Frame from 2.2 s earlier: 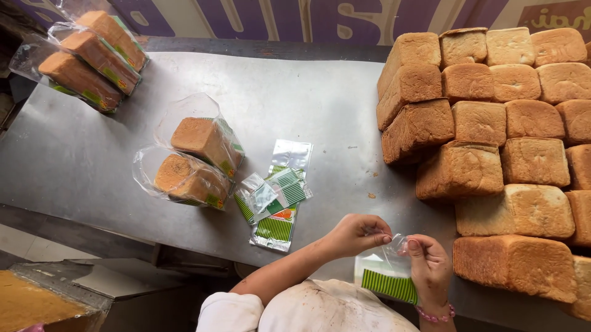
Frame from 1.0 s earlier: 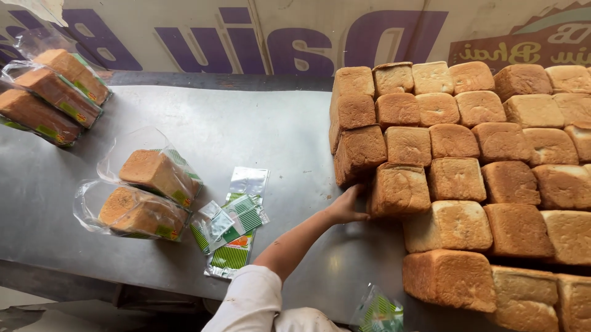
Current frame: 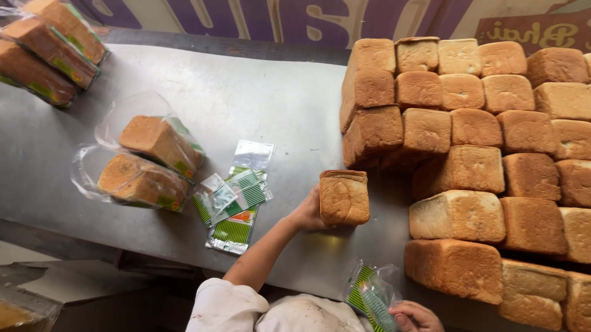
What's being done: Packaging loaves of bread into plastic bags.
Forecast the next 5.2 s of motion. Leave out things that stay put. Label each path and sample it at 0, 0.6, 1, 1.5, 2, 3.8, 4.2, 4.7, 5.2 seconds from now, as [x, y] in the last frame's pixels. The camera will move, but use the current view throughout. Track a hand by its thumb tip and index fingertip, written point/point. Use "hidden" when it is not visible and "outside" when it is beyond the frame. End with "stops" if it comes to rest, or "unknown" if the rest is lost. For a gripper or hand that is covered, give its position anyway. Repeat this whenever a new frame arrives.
clear bread bag with green stripes: [371, 295] [349, 288] [343, 251] [344, 218] [350, 213] [336, 265] [339, 259] [330, 226] [236, 241]
golden bread loaf: [344, 197] [339, 198] [339, 198] [339, 198] [339, 198] [327, 265] [320, 262] [290, 248] [159, 270]
left hand: [341, 225]/[332, 179] [326, 273]/[331, 267] [318, 218]/[322, 224] [329, 175]/[330, 178] [334, 160]/[334, 163] [294, 282]/[301, 262] [298, 284]/[296, 278] [314, 246]/[307, 250] [193, 227]/[194, 244]
right hand: [401, 324]/[395, 318] [379, 268]/[366, 277] [390, 229]/[382, 230] [386, 187]/[379, 189] [384, 174]/[378, 175] [351, 307]/[344, 284] unknown

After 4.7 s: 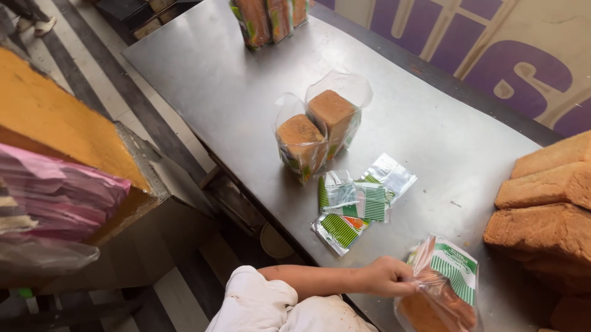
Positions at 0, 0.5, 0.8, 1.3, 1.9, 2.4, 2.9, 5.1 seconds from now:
clear bread bag with green stripes: [443, 286] [347, 240] [304, 173] [297, 167] [303, 171] [254, 131] [193, 68] [195, 43]
golden bread loaf: [441, 293] [346, 241] [303, 172] [296, 165] [302, 169] [253, 129] [192, 66] [195, 43]
bagged bread loaf: [301, 145] [301, 145] [301, 145] [301, 145] [325, 133] [271, 95] [210, 35] [219, 34]
bagged bread loaf: [333, 117] [333, 117] [333, 117] [333, 117] [351, 110] [294, 73] [230, 15] [239, 21]
left hand: [413, 292]/[401, 290] [335, 208]/[325, 222] [290, 147]/[289, 154] [309, 198]/[267, 172] [310, 198]/[270, 178] [266, 157]/[230, 137] [209, 94]/[177, 77] unknown

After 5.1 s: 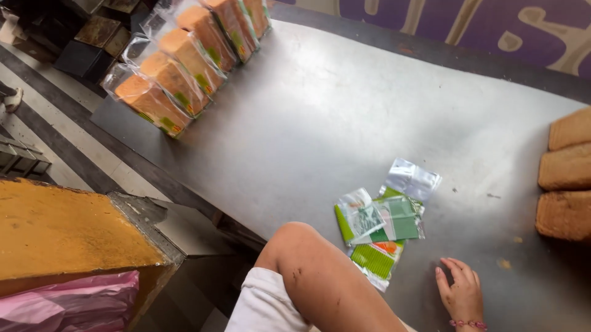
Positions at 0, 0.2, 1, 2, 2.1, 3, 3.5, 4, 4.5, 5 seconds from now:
clear bread bag with green stripes: [380, 219] [380, 219] [422, 273] outside outside outside outside outside outside outside
right hand: [437, 272]/[443, 262] [445, 298]/[451, 289] [427, 298]/[451, 272] outside outside outside outside outside outside outside

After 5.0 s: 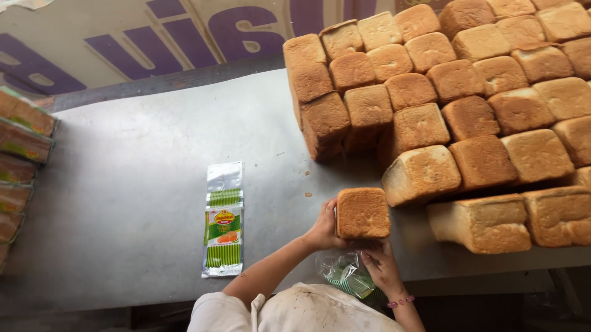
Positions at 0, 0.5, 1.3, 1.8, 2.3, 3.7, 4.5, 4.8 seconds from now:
clear bread bag with green stripes: [348, 275] [350, 268] [326, 256] [325, 257] [336, 248] [336, 209] [348, 202] [348, 199]
golden bread loaf: [362, 214] [284, 213] stops
left hand: [353, 243]/[336, 195] [309, 240]/[285, 208] [303, 224]/[307, 232] [328, 252]/[332, 226] [289, 222]/[295, 221] [305, 174]/[305, 179] [301, 190]/[307, 198] [306, 187]/[307, 191]
right hand: [363, 255]/[363, 248] [356, 242]/[353, 240] [361, 230]/[352, 226] [346, 230]/[351, 222] [374, 234]/[375, 234] [351, 169]/[349, 173] [357, 176]/[345, 180] [354, 178]/[339, 182]

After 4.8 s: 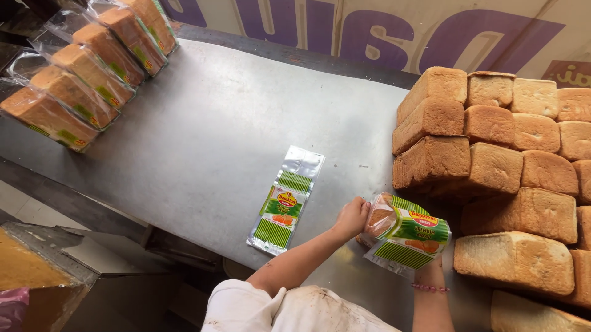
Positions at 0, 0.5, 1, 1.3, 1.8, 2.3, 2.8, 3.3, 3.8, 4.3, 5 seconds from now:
clear bread bag with green stripes: [406, 235] [391, 232] [389, 236] [370, 252] [357, 285] [351, 288] [364, 276] [311, 266] [181, 183] [177, 176] [177, 176]
golden bread loaf: [390, 224] [390, 224] [392, 240] [376, 256] [358, 295] [344, 305] [364, 304] [302, 277] [173, 183] [178, 176] [178, 176]
left hand: [368, 204]/[364, 208] [354, 221]/[351, 217] [346, 237]/[347, 237] [327, 262]/[325, 260] [317, 318]/[318, 284] [306, 312]/[302, 307] [335, 291]/[324, 295] [286, 238]/[279, 251] [170, 161]/[171, 173] [159, 156]/[160, 158] [268, 214]/[269, 201]
right hand: [425, 219]/[404, 215] [409, 241]/[406, 233] [392, 259]/[395, 250] [378, 282]/[373, 271] [360, 324]/[359, 301] outside/[359, 326] [390, 307]/[392, 311] [355, 246]/[352, 258] [230, 175]/[230, 191] [282, 199]/[294, 192] [294, 223]/[294, 214]

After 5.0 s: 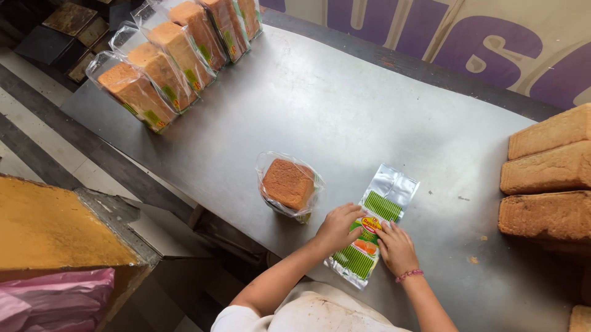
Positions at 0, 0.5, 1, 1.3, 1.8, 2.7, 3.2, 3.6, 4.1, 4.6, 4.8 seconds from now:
stack of flat printed bread bags: [371, 226] [385, 248] [382, 242] [374, 230] stops
clear bread bag with green stripes: hidden hidden hidden hidden [380, 209] [454, 311] outside outside outside outside outside
left hand: [362, 231]/[361, 216] [380, 282]/[384, 247] [382, 268]/[380, 235] [379, 233]/[366, 198] [375, 208]/[378, 198] [465, 301]/[464, 292] outside outside [559, 310]/[558, 266] outside/[568, 269] outside/[558, 275]
right hand: [380, 240]/[379, 230] [416, 252]/[423, 239] [408, 242]/[408, 226] [419, 246]/[415, 234] [424, 267]/[423, 258] [500, 312]/[502, 302] outside outside outside outside outside

